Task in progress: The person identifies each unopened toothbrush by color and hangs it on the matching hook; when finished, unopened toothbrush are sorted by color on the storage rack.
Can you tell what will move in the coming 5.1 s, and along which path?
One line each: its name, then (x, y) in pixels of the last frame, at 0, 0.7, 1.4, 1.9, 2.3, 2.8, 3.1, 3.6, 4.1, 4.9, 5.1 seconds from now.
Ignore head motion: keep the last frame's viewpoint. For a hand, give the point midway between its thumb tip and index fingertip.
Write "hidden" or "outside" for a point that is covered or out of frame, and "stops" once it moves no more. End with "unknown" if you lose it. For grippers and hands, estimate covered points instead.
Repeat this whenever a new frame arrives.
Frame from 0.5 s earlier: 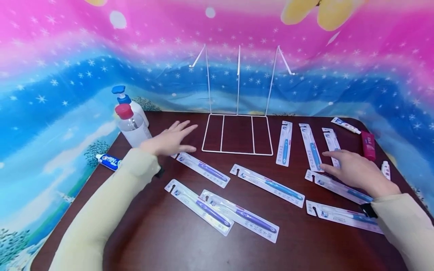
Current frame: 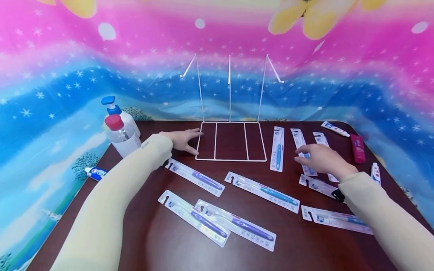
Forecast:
packaged blue toothbrush: (277, 149) (277, 149) (280, 149) (291, 142) (294, 131) (293, 114) (283, 112) (278, 110) (270, 91) (265, 85) (266, 85)
right hand: (291, 157) (284, 149) (274, 149) (283, 139) (288, 128) (286, 115) (277, 113) (272, 110) (265, 91) (262, 83) (261, 83)

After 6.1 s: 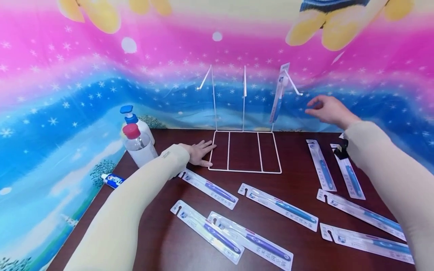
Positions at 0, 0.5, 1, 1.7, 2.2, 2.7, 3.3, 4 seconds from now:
packaged blue toothbrush: (321, 166) (321, 166) (320, 167) (326, 146) (319, 129) (302, 126) (295, 122) (287, 106)
right hand: (301, 110) (315, 159) (312, 159) (318, 139) (309, 124) (292, 122) (287, 117) (280, 104)

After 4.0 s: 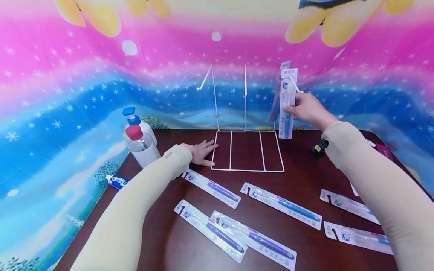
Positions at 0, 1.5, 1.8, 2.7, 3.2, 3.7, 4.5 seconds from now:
packaged blue toothbrush: (355, 188) (355, 188) (355, 188) (355, 160) (355, 150) (328, 127) (303, 125)
right hand: (281, 103) (298, 105) (332, 140) unknown

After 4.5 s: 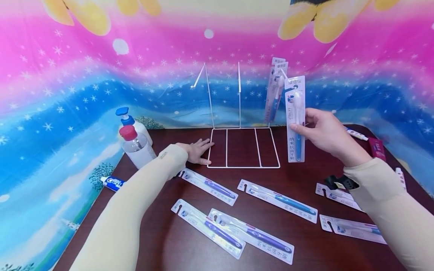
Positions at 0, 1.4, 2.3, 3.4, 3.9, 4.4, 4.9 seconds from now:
packaged blue toothbrush: (296, 120) (279, 100) stops
packaged blue toothbrush: (344, 198) (344, 198) (344, 198) (359, 202) (356, 194) (340, 148) (305, 120)
right hand: (288, 119) (273, 102) (300, 121) (343, 198) (341, 192) (329, 148) (296, 116)

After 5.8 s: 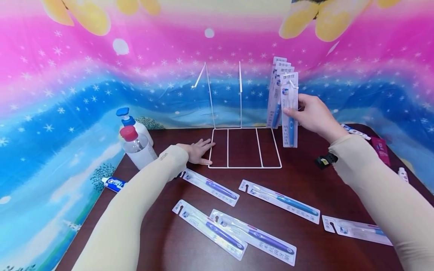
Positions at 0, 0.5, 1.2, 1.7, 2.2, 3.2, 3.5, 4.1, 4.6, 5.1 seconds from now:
packaged blue toothbrush: (290, 110) (284, 105) (283, 104) (279, 105) stops
packaged blue toothbrush: (363, 232) (363, 232) (363, 232) (363, 232) (363, 232) (370, 233) (372, 233) (364, 193) (320, 140) (299, 120)
right hand: (281, 104) (276, 100) (276, 104) (296, 113) (329, 155) (349, 229) (353, 231) (349, 190) (310, 130) (290, 109)

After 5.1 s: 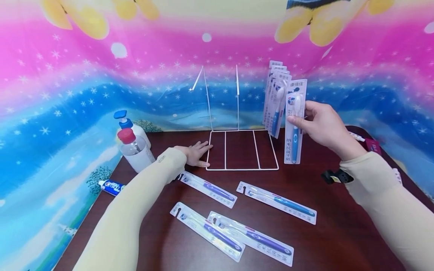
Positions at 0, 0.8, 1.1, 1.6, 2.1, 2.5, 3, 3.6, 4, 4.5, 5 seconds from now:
packaged blue toothbrush: (295, 122) (284, 115) (282, 114) stops
packaged blue toothbrush: (277, 202) (277, 202) (277, 202) (277, 202) (277, 202) (277, 202) (276, 200) (277, 199) (286, 155) (292, 122) (289, 123)
right hand: (286, 111) (276, 106) (274, 106) (275, 110) (291, 115) (279, 162) (264, 199) (269, 197) (277, 158) (280, 123) (278, 122)

